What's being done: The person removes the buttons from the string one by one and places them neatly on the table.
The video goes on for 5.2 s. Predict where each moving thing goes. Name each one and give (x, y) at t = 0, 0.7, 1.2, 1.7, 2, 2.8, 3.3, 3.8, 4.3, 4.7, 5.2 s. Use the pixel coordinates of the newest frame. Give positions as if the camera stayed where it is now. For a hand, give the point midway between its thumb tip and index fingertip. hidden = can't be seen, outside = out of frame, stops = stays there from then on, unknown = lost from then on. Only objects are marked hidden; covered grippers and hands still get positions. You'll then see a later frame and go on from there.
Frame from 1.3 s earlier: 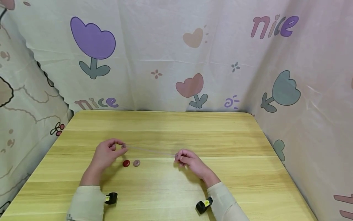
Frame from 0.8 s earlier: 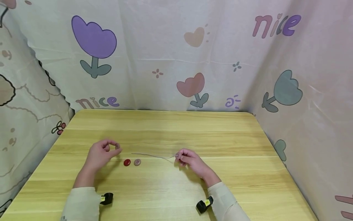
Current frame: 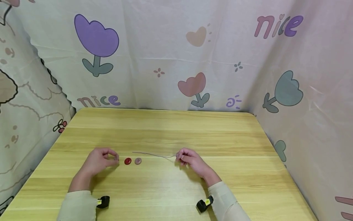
left hand: (113, 161) (115, 164) (115, 164) (117, 158) (123, 157) (138, 153) (146, 153) (154, 154) (162, 157) (168, 159) (172, 159)

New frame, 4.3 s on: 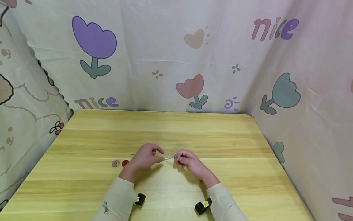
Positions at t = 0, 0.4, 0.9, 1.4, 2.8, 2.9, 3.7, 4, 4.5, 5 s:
pink button: (176, 157) (176, 157) (176, 158) (176, 158) (170, 156) (169, 155) (160, 152) (156, 150) (151, 148) (144, 146)
left hand: (159, 158) (166, 160) (170, 161) (168, 159) (168, 159) (167, 158) (157, 154) (153, 153) (147, 150) (141, 149)

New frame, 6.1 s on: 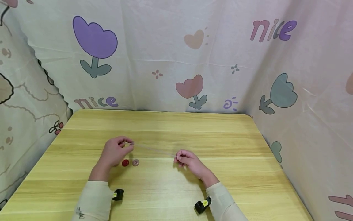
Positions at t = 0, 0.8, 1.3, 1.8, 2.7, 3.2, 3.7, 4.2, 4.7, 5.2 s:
pink button: (132, 144) (124, 143) (120, 143) (124, 151) (130, 166) (132, 169) (134, 172) stops
left hand: (128, 146) (120, 144) (115, 144) (121, 154) (126, 169) (129, 172) (131, 175) (130, 175) (134, 168) (145, 160)

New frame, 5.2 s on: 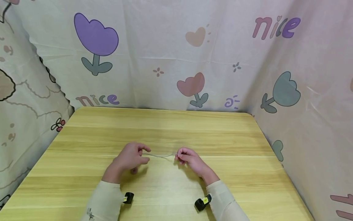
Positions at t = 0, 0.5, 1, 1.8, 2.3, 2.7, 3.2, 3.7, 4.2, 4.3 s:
left hand: (145, 158) (155, 156) (166, 157) (166, 156) (164, 157) (164, 157) (165, 155) (170, 160) stops

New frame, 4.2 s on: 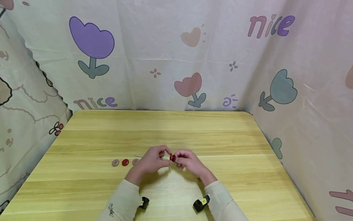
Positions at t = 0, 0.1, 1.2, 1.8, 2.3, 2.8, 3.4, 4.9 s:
red button: (171, 157) (170, 157) (159, 153) (150, 149) (145, 148) (138, 147) (132, 147) (116, 147)
left hand: (168, 161) (167, 161) (156, 157) (147, 153) (141, 152) (134, 151) (127, 150) (112, 149)

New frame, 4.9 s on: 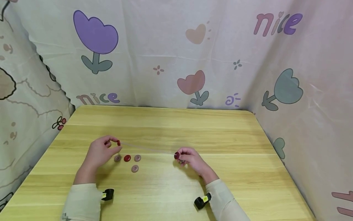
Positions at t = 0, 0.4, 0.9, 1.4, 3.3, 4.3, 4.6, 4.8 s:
red button: (119, 143) (116, 145) (117, 153) (118, 159) (126, 169) stops
left hand: (114, 145) (111, 148) (113, 155) (114, 162) (121, 173) (122, 155) (128, 150) (133, 149)

